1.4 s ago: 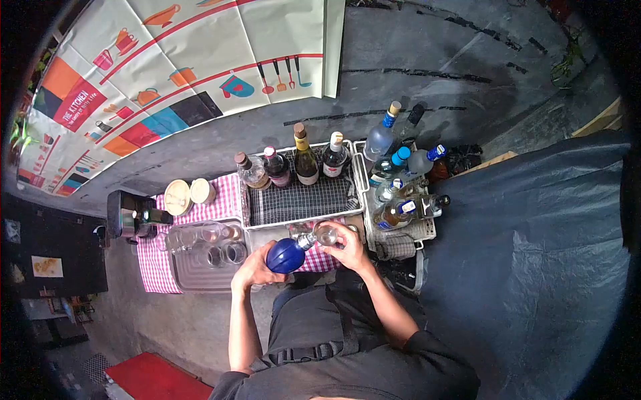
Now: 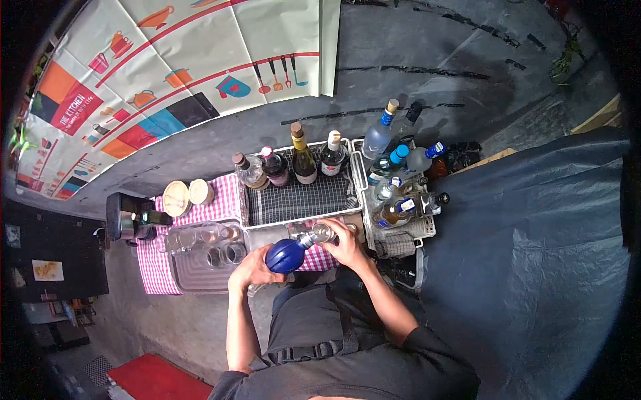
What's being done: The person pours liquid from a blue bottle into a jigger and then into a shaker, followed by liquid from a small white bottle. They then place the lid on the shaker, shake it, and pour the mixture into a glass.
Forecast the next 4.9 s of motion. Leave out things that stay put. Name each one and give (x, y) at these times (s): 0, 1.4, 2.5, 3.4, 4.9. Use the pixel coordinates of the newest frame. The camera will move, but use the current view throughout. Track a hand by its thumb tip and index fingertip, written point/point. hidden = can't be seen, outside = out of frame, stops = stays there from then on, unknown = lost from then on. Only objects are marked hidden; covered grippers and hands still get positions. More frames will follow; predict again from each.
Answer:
left hand: (285, 280)/(281, 252) (281, 280)/(276, 259) (288, 280)/(287, 248) (288, 280)/(285, 251) (285, 284)/(282, 265)

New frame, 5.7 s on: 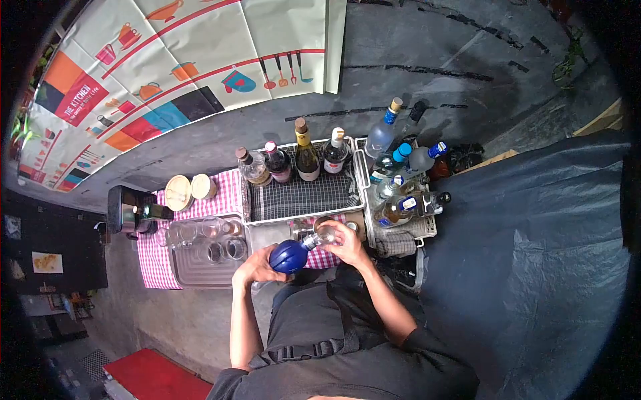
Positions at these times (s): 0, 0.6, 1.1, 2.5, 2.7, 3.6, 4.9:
right hand: (321, 249)/(321, 225) (331, 238)/(326, 219) (324, 239)/(323, 217) (327, 243)/(320, 223) (326, 243)/(319, 223) (323, 242)/(320, 222) (326, 236)/(322, 215)

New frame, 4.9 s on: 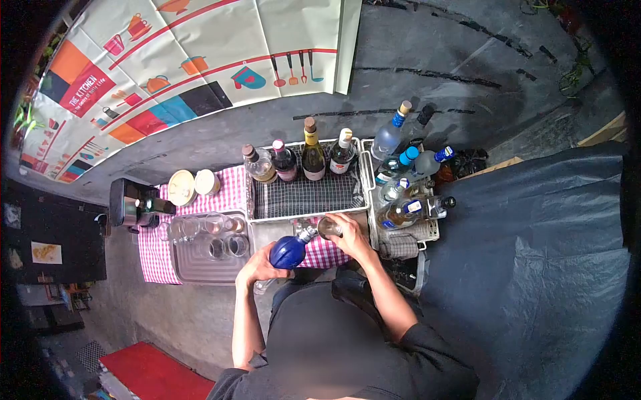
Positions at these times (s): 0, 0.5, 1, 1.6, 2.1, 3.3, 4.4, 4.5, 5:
left hand: (289, 275)/(287, 244) (288, 272)/(290, 245) (288, 273)/(284, 254) (289, 274)/(283, 257) (288, 274)/(281, 258) (291, 273)/(289, 244) (292, 277)/(291, 257) (291, 277)/(290, 259) (289, 276)/(285, 261)

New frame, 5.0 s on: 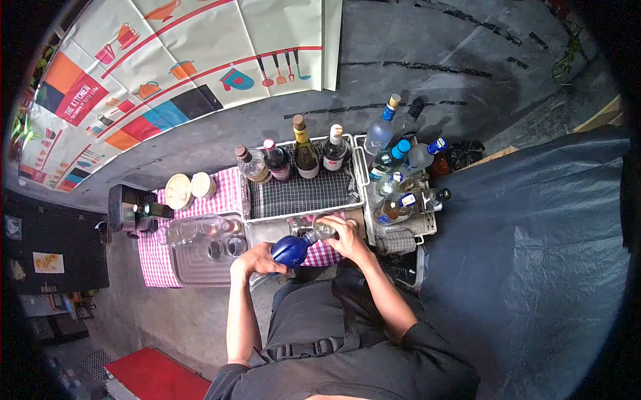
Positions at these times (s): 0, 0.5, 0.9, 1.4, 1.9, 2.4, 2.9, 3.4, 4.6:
left hand: (285, 274)/(282, 260) (285, 275)/(286, 251) (288, 273)/(286, 239) (287, 274)/(285, 240) (287, 273)/(290, 244) (285, 273)/(288, 252) (285, 275)/(284, 261) (286, 274)/(279, 258) (289, 276)/(286, 241)
right hand: (327, 241)/(318, 220) (324, 240)/(320, 219) (326, 233)/(327, 210) (328, 238)/(322, 215) (323, 237)/(320, 217) (324, 236)/(321, 218) (325, 238)/(318, 219) (326, 240)/(318, 220) (324, 233)/(319, 210)

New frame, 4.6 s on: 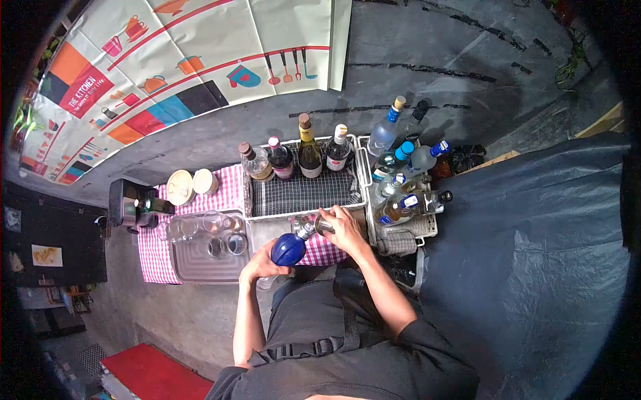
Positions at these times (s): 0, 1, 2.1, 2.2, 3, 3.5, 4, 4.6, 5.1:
left hand: (290, 274)/(288, 239) (288, 273)/(288, 252) (284, 271)/(282, 257) (284, 271)/(281, 257) (290, 272)/(290, 238) (290, 272)/(292, 237) (289, 272)/(291, 251) (290, 272)/(283, 258) (288, 272)/(282, 260)

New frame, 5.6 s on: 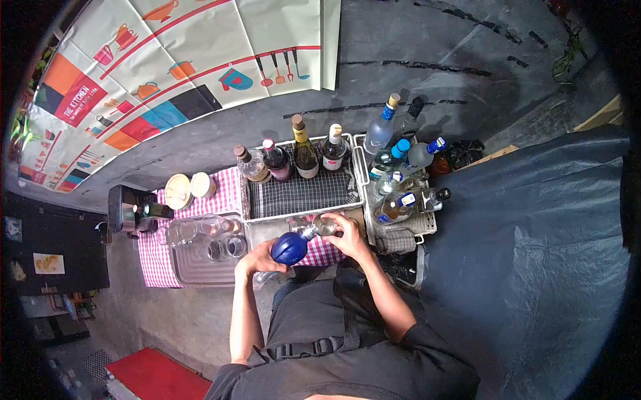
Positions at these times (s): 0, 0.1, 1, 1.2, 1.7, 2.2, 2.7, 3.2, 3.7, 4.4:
blue bottle: (288, 249) (288, 248) (277, 253) (276, 253) (248, 261) (233, 269) (230, 265) (235, 261) stops
steel jigger: (325, 227) (327, 225) (323, 225) (323, 226) (290, 236) (273, 241) (273, 245) (276, 236) (268, 225) (272, 232)
left hand: (287, 272)/(290, 246) (288, 270)/(291, 240) (284, 276)/(280, 242) (284, 276)/(277, 241) (265, 276)/(249, 250) (248, 283)/(233, 259) (244, 279)/(231, 255) (250, 277)/(235, 252) stops
right hand: (323, 238)/(322, 217) (323, 237)/(324, 216) (327, 235)/(320, 210) (327, 236)/(322, 210) (288, 250)/(284, 227) (276, 247)/(269, 232) (273, 254)/(271, 236) (278, 244)/(275, 228) (267, 232)/(268, 213) (271, 239)/(272, 220)

